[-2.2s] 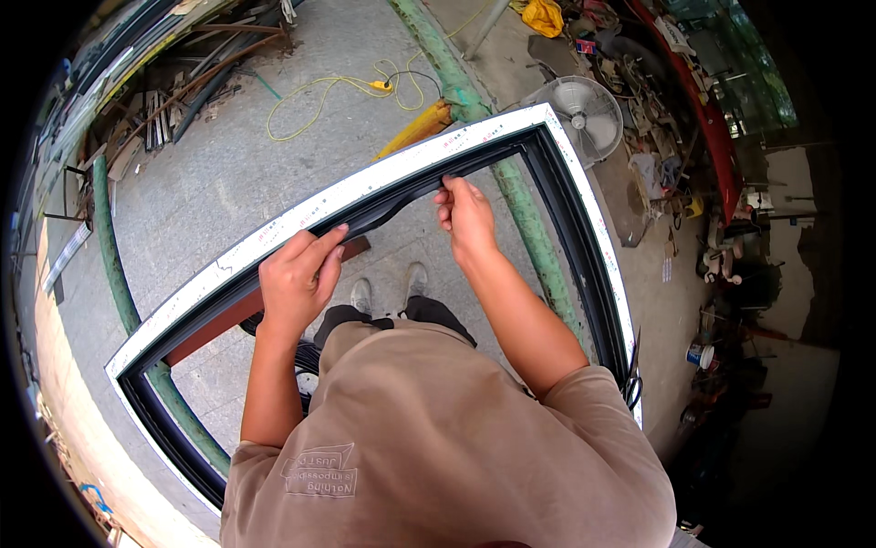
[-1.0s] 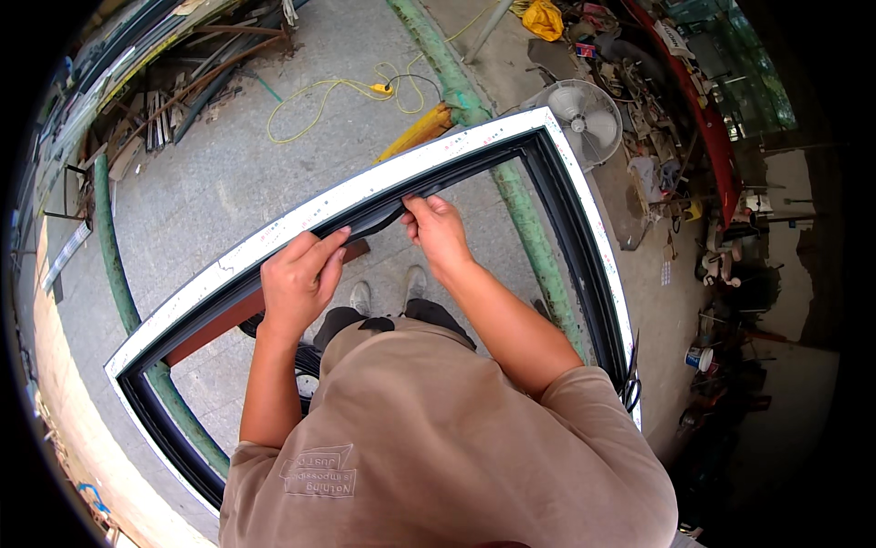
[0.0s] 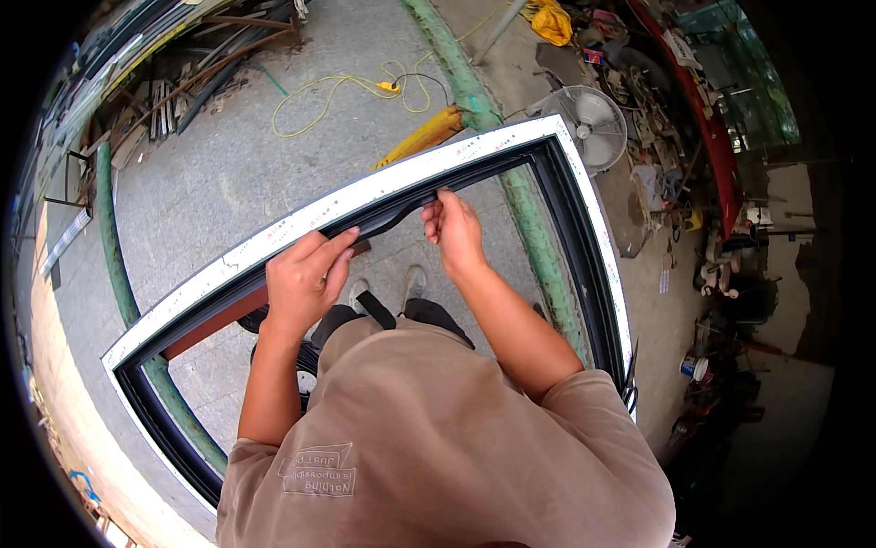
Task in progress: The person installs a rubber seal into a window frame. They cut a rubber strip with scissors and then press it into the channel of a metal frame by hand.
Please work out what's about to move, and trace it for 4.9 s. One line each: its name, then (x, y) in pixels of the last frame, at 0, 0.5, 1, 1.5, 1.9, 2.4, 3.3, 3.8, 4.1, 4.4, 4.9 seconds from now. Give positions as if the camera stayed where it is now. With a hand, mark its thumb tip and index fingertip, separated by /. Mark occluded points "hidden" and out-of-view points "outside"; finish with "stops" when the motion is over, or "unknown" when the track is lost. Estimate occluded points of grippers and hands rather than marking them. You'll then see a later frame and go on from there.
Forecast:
black rubber seal strip: (394, 218) (380, 221) (367, 252) (350, 251) (352, 248) (330, 252) (319, 248) (326, 241) (330, 239) (332, 239) (302, 261)
left hand: (345, 251)/(353, 231) (347, 253)/(353, 231) (341, 302)/(338, 292) (309, 321)/(311, 311) (297, 315)/(304, 301) (271, 296)/(285, 305) (281, 277)/(287, 286) (278, 275)/(286, 288) (277, 275)/(285, 288) (276, 276)/(285, 291) (276, 282)/(283, 293)
right hand: (442, 192)/(431, 206) (403, 207)/(400, 225) (409, 201)/(409, 216) (417, 196)/(411, 210) (422, 192)/(410, 209) (408, 197)/(397, 218) (371, 210)/(368, 235) (388, 204)/(380, 224) (400, 201)/(386, 223) (402, 199)/(386, 223) (326, 232)/(318, 257)

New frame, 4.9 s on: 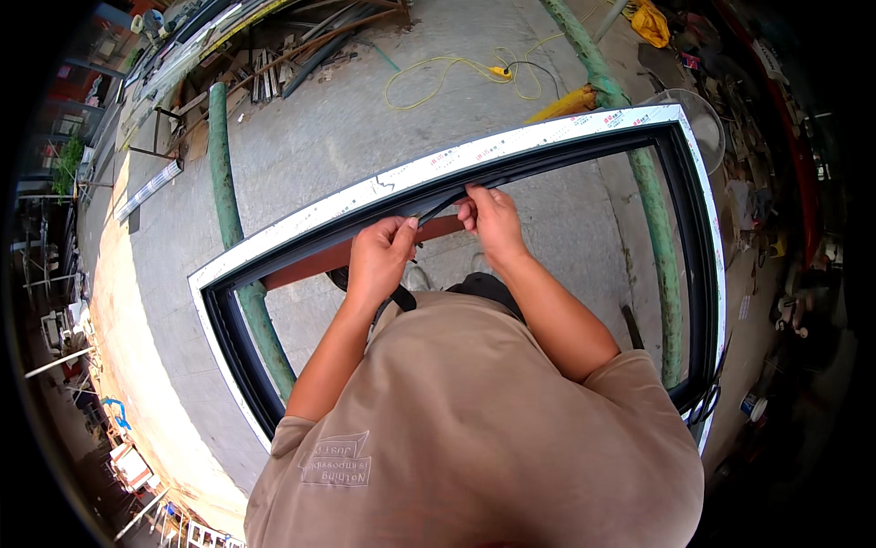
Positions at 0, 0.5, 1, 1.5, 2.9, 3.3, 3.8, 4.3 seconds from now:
black rubber seal strip: (441, 205) (441, 200) (451, 193) (454, 192) (435, 237) (440, 212) (421, 228) (414, 254)
left hand: (411, 221)/(414, 235) (415, 217)/(417, 226) (413, 215)/(414, 221) (413, 214)/(415, 219) (352, 381)/(353, 384) (439, 227)/(430, 204) (385, 261)/(394, 276) (374, 321)/(373, 319)
right hand: (468, 181)/(456, 204) (471, 180)/(458, 203) (491, 177)/(475, 195) (506, 168)/(486, 187) (453, 191)/(452, 209) (456, 187)/(454, 205) (454, 189)/(451, 206) (458, 185)/(458, 201)

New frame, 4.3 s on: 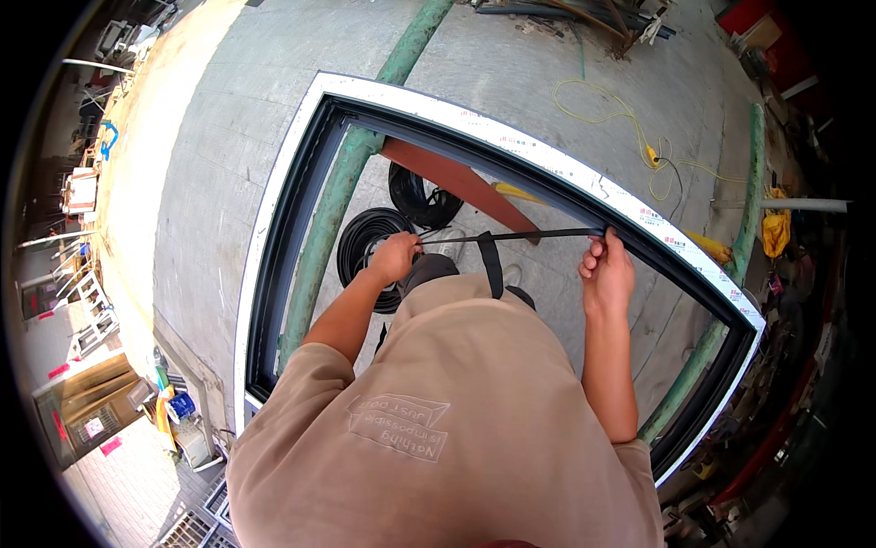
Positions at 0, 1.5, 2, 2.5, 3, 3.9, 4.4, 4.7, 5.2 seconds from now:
black rubber seal strip: (515, 236) (573, 231) (535, 228) (510, 212) (503, 180) (499, 175) (504, 175) (514, 178) (522, 181)
left hand: (418, 251)/(417, 249) (553, 224)/(560, 215) (465, 223)/(457, 239) (404, 198)/(402, 206) (402, 142)/(395, 142) (407, 148)/(401, 149) stops
right hand: (609, 227)/(598, 238) (611, 228)/(597, 238) (605, 228)/(593, 235) (608, 228)/(591, 235) (611, 232)/(594, 237) (585, 216)/(573, 223) (597, 226)/(582, 232) (606, 228)/(590, 235) (625, 241)/(608, 244)

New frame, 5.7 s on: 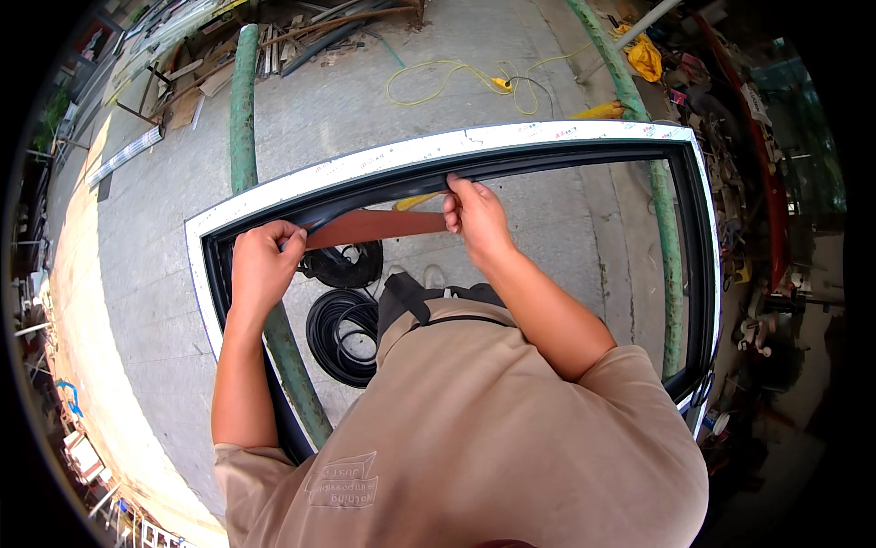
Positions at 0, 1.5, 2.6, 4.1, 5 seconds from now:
black rubber seal strip: (374, 196) (381, 194) (356, 203) (335, 210) (334, 209)
right hand: (451, 174)/(444, 193) (470, 171)/(453, 189) (418, 185)/(411, 206) (372, 196)/(365, 220) (368, 197)/(355, 218)

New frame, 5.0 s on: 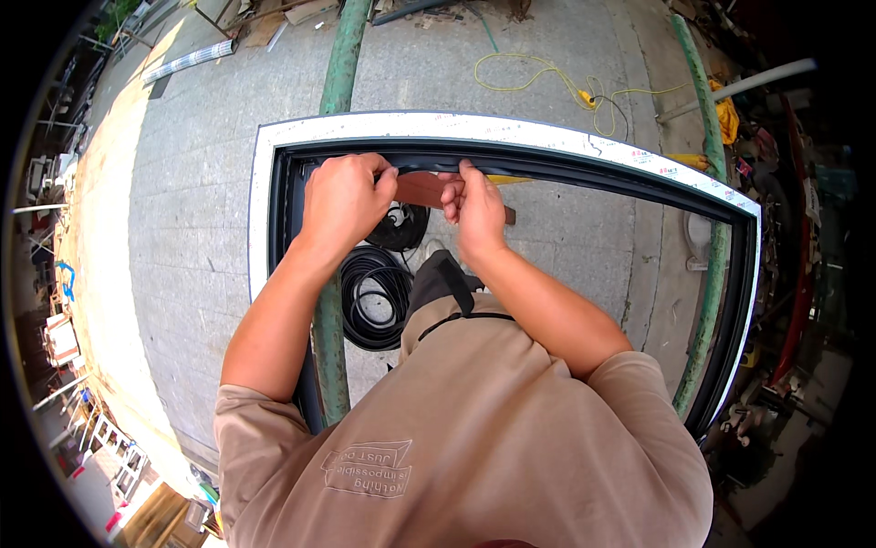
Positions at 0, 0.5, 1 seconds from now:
black rubber seal strip: (426, 164) (441, 164) (445, 165)
right hand: (462, 164)/(442, 181) (500, 163)/(481, 183) (509, 165)/(485, 182)

